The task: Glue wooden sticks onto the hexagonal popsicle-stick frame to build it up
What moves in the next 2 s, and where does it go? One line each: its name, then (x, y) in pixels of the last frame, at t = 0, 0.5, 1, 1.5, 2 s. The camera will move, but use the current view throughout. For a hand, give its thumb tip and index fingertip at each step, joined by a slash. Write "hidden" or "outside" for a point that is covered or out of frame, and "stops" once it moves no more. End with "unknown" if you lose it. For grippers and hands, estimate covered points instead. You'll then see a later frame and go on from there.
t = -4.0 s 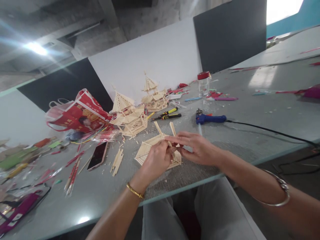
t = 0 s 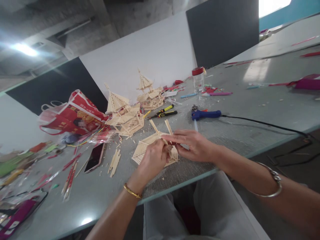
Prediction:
right hand: (177, 146)/(161, 138) (177, 145)/(161, 138) (177, 145)/(162, 138) (178, 143)/(164, 127) (185, 130)/(178, 121)

